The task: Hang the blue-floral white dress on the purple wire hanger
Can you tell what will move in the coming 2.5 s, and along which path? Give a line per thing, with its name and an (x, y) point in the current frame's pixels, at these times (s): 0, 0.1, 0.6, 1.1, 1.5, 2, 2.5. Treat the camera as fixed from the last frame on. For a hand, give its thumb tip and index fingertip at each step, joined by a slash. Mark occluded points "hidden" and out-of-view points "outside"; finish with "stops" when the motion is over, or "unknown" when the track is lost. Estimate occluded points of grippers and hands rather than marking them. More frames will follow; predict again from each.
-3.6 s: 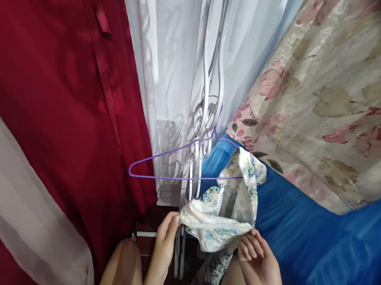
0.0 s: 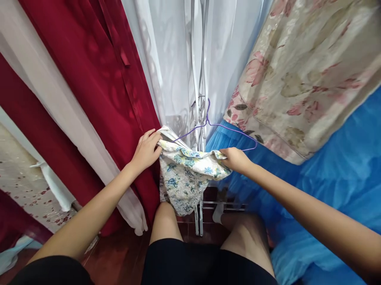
blue-floral white dress: (188, 173) (187, 177) (190, 190) (194, 200) (200, 198) (216, 191) (208, 194)
left hand: (160, 146)/(165, 142) (164, 145)/(170, 141) (177, 147)/(182, 134) (169, 148)/(178, 145) (175, 146)/(185, 143) (163, 147)/(164, 145) (160, 161)/(162, 161)
right hand: (224, 158)/(222, 160) (223, 161)/(221, 163) (227, 175)/(219, 173) (222, 170)/(221, 173) (244, 167)/(253, 138) (263, 155)/(252, 153) (250, 156)/(230, 155)

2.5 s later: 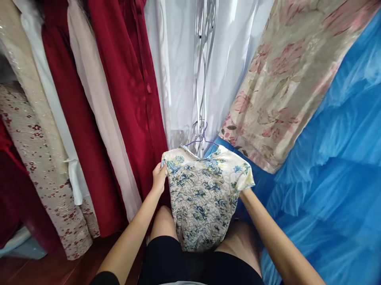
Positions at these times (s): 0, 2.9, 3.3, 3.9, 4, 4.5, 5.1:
blue-floral white dress: (204, 192) hidden (192, 193) (192, 186) stops
right hand: (235, 162)/(222, 162) (217, 248)/(208, 250) (211, 213)/(210, 215) (207, 195)/(207, 195) (206, 196)/(207, 197) (207, 192)/(208, 194) (205, 205)/(209, 211)

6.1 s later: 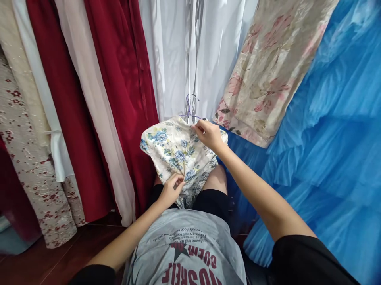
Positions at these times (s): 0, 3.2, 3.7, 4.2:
blue-floral white dress: (183, 156) (195, 192) (198, 169) (183, 164)
right hand: (196, 125)/(199, 130) (200, 163)/(204, 181) (228, 140)/(228, 140) unknown

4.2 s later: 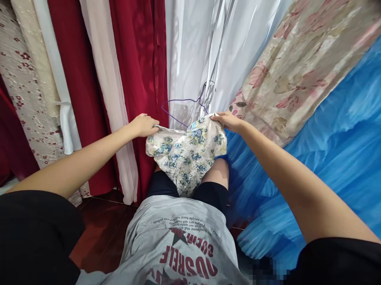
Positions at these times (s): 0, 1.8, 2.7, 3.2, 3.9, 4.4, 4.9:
blue-floral white dress: (188, 154) (198, 146) (152, 148) (167, 149) (197, 148) (197, 151) (196, 155)
purple wire hanger: (193, 111) (195, 100) (173, 83) (195, 93) (217, 102) (212, 100) (210, 104)
left hand: (159, 129)/(156, 129) (182, 107)/(181, 107) (188, 55)/(204, 74) unknown

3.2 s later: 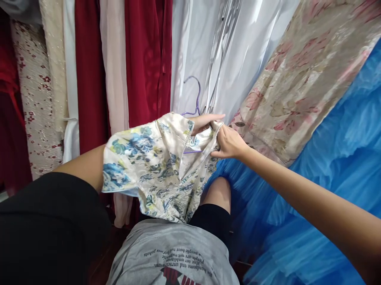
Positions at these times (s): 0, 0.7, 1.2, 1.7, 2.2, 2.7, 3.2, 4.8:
blue-floral white dress: (167, 168) (197, 167) (197, 170) (196, 175) (198, 176) (197, 175) (199, 167) (199, 166)
purple wire hanger: (195, 115) (217, 124) (213, 121) (212, 124) (214, 122) (210, 131) stops
right hand: (206, 153)/(210, 124) (228, 146)/(234, 131) (223, 146)/(229, 126) (225, 152)/(226, 131) (231, 147)/(220, 122) (214, 167)/(201, 150) (195, 181)/(197, 190) (202, 184)/(203, 186)

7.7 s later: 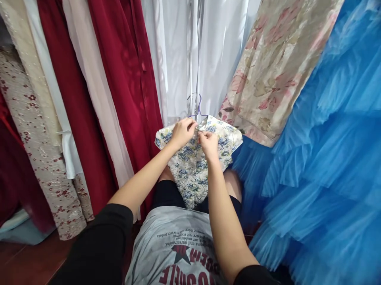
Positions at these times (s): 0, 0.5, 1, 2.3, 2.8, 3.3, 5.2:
blue-floral white dress: (195, 158) (193, 155) (199, 162) (202, 183) (208, 198) (200, 188) (196, 160)
left hand: (196, 124)/(196, 128) (169, 108)/(169, 116) (168, 157)/(166, 158) (204, 156)/(207, 159) (203, 173)/(207, 185) unknown
right hand: (199, 133)/(199, 140) (199, 154)/(200, 160) (204, 154)/(205, 158) (208, 154)/(202, 162) (220, 190)/(208, 181) (224, 185)/(222, 177) (228, 137)/(229, 140)

